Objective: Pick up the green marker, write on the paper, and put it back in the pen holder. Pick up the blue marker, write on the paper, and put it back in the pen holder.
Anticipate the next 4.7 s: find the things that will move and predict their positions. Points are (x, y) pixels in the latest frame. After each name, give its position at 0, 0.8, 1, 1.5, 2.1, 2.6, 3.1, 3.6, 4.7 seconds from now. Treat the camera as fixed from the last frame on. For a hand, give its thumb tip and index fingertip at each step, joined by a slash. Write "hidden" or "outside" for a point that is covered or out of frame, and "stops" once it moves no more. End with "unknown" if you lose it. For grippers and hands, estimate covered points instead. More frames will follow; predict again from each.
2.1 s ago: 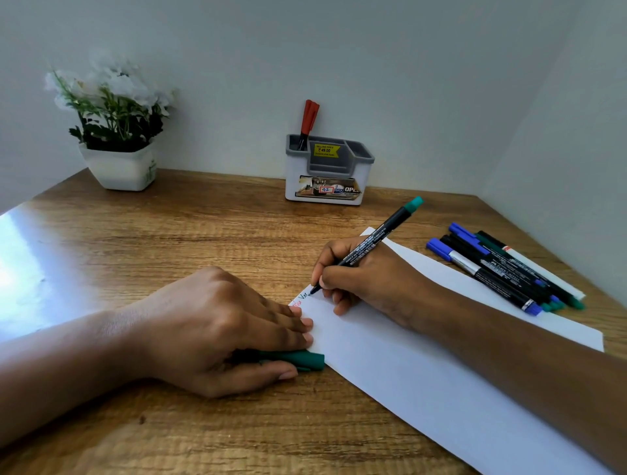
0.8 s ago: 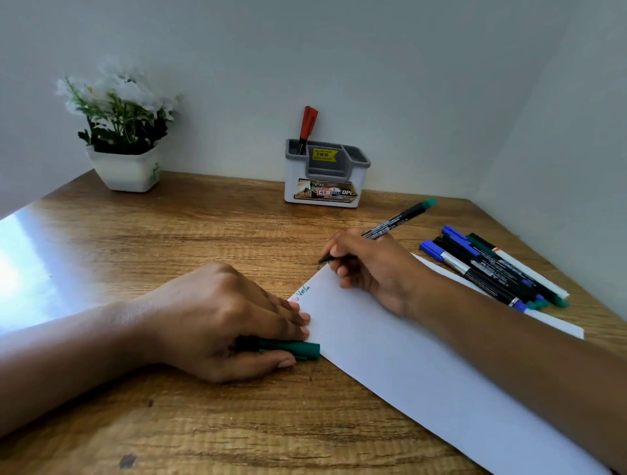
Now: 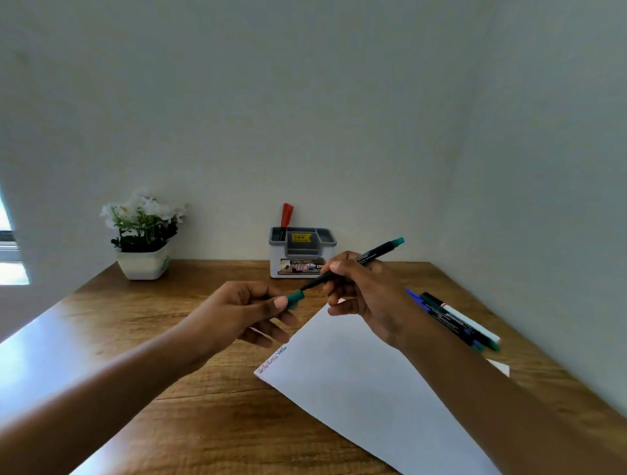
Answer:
green marker: (357, 262) (359, 258) (325, 283) (312, 296) (311, 222) (292, 215) (275, 231) stops
green marker cap: (291, 300) (287, 302) (287, 308) (282, 319) hidden hidden (272, 222) stops
thick blue permanent marker: (422, 328) (422, 328) (422, 328) (422, 328) (422, 328) (422, 328) (422, 328) (422, 328) (331, 316)
blue marker cap: (390, 309) (390, 309) (390, 309) (390, 309) (390, 309) (390, 309) (390, 309) (390, 309) (294, 319)
left hand: (286, 301)/(293, 309) (284, 298)/(299, 310) (285, 303)/(299, 316) (281, 316)/(293, 327) (277, 262)/(261, 244) (295, 255)/(274, 238) (294, 255)/(272, 237) (297, 293)/(285, 270) (302, 322)/(308, 315)
right hand: (329, 261)/(318, 271) (336, 253)/(338, 263) (311, 272)/(310, 283) (290, 289)/(299, 300) (318, 220)/(313, 239) (294, 208)/(296, 201) (275, 213)/(283, 199) (354, 279)/(358, 273) (309, 323)/(312, 313)

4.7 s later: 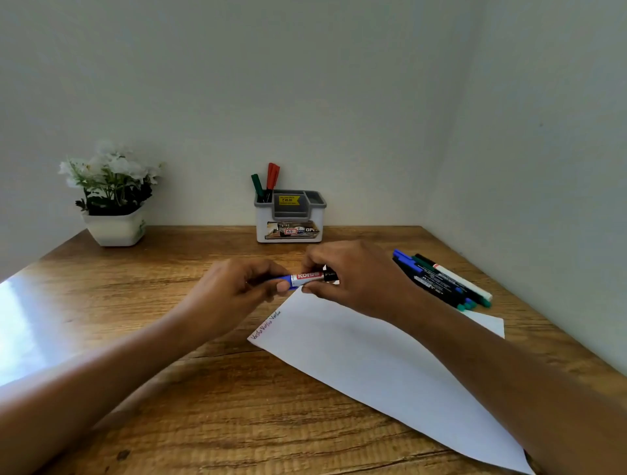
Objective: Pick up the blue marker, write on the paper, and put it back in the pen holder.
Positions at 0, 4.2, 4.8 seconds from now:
thick blue permanent marker: (321, 277) (332, 276) (334, 273)
blue marker cap: (283, 282) (273, 360) (273, 359)
left hand: (291, 282)/(298, 275) (268, 370)/(278, 354) (267, 365)/(276, 354)
right hand: (299, 282)/(302, 273) (291, 297)/(294, 299) (291, 292)/(297, 295)

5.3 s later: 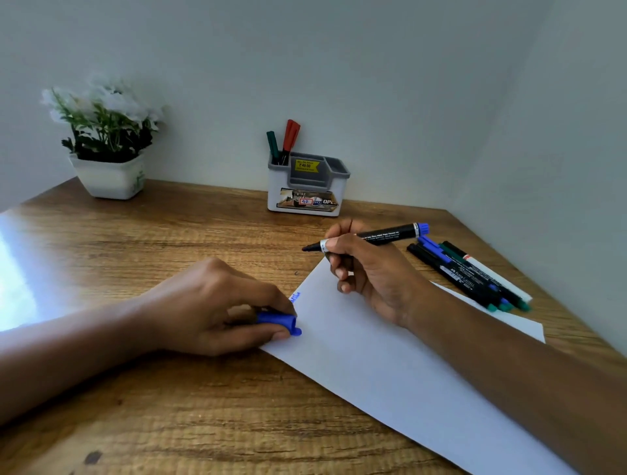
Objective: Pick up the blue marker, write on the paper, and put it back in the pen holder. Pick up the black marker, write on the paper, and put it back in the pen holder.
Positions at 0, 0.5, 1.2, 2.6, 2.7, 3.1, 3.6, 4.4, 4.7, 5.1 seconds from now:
thick blue permanent marker: (367, 238) (356, 248) (349, 258) (333, 232) (343, 225) (349, 150) (304, 135) (279, 154) stops
blue marker cap: (278, 322) (270, 319) (269, 322) (281, 254) (286, 246) (355, 203) (318, 169) (281, 136) stops
left hand: (290, 326)/(300, 310) (280, 326)/(294, 306) (278, 332)/(295, 309) (296, 272)/(289, 259) (306, 266)/(297, 247) (292, 200)/(261, 169) (295, 181)/(271, 155) (292, 192)/(265, 171) (310, 265)/(308, 240) (315, 326)/(327, 274)
right hand: (321, 245)/(326, 241) (311, 255)/(306, 260) (312, 276)/(308, 278) (319, 227)/(303, 242) (325, 222)/(309, 238) (339, 141)/(323, 165) (312, 123)/(313, 122) (315, 170)/(327, 169) (385, 226)/(401, 223) (431, 270)/(445, 259)

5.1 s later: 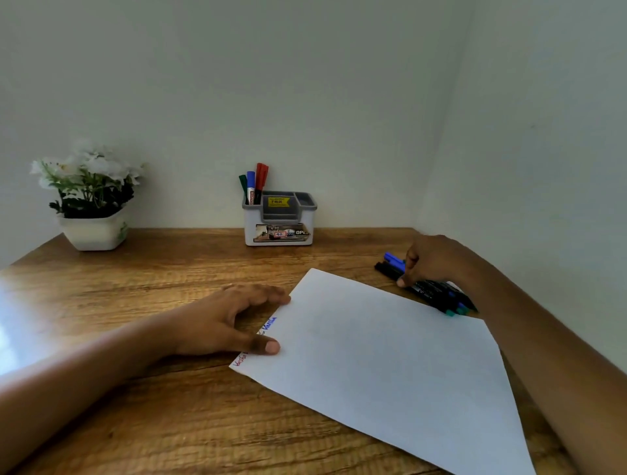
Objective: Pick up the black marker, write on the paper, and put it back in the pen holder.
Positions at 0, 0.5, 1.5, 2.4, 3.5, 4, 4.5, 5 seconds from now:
black marker with teal end: (413, 289) (352, 273) (349, 253) (327, 266) (318, 274) stops
black marker cap: (387, 271) (324, 266) (233, 252) (273, 355) stops
left hand: (285, 345)/(298, 299) (283, 352)/(296, 288) (238, 260)/(240, 252) (269, 357)/(287, 342) (268, 362)/(284, 345) stops
right hand: (395, 285)/(408, 273) (345, 278)/(351, 270) (329, 252)/(332, 251) (294, 271)/(296, 274) (287, 308)/(286, 304) (291, 301)/(288, 301) (287, 303)/(288, 301) (288, 298)/(288, 299)

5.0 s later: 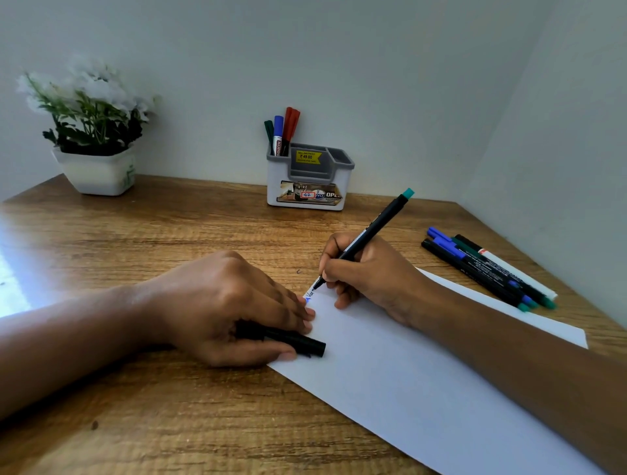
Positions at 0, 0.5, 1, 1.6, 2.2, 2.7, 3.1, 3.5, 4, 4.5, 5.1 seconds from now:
black marker with teal end: (363, 239) (366, 239) (366, 237) (408, 216) (384, 216) (375, 211) (436, 125) (332, 97) (305, 109) (284, 141) (286, 135)
black marker cap: (298, 343) (298, 344) (298, 344) (301, 306) (291, 245) (309, 233) (380, 187) hidden hidden hidden (284, 117)
left hand: (294, 349)/(314, 327) (296, 349)/(315, 327) (295, 350)/(315, 328) (300, 315)/(315, 294) (293, 256)/(297, 249) (307, 239)/(316, 247) (273, 175)/(267, 157) (300, 176)/(268, 148) (300, 176)/(274, 148) (302, 176)/(272, 147) (310, 234)/(300, 210)
right hand: (318, 270)/(319, 272) (319, 269)/(320, 271) (319, 266)/(325, 270) (341, 237)/(345, 230) (340, 224)/(340, 227) (327, 217)/(336, 222) (400, 141)/(387, 153) (330, 95)/(335, 109) (301, 109)/(314, 99) (280, 126)/(294, 128) (379, 181)/(388, 188)

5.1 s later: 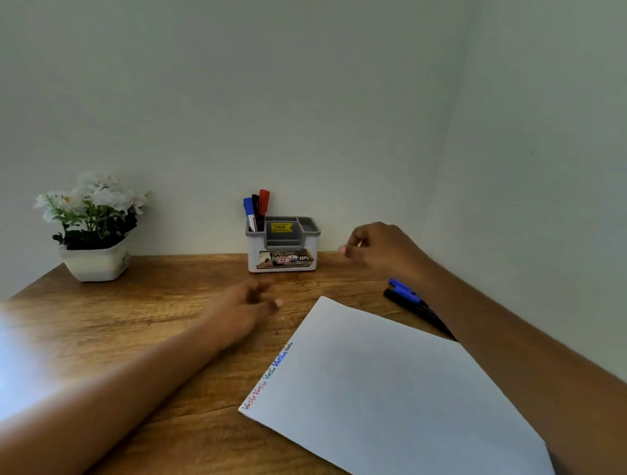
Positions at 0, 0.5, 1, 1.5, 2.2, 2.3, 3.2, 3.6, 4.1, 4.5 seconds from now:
black marker with teal end: (426, 315) (426, 319) (349, 313) (339, 309) (337, 324) (337, 325) (363, 270) (342, 304) (339, 308) (339, 310)
black marker cap: (397, 298) (393, 303) (309, 313) (303, 312) (311, 324) (310, 324) (304, 391) (311, 400) stops
left hand: (285, 299)/(276, 277) (310, 366)/(310, 322) (306, 319)/(305, 292) (296, 313)/(298, 318) (308, 326)/(314, 316) (311, 325)/(314, 320) (295, 381)/(312, 360) (299, 393)/(314, 372) (297, 398)/(313, 380) (299, 399)/(313, 379)
right hand: (337, 248)/(346, 252) (402, 314)/(413, 302) (331, 314)/(329, 308) (322, 310)/(324, 307) (333, 316)/(321, 323) (330, 315)/(320, 326) (329, 279)/(329, 275) (309, 332)/(306, 328) (310, 336)/(309, 334) (309, 338)/(309, 337)

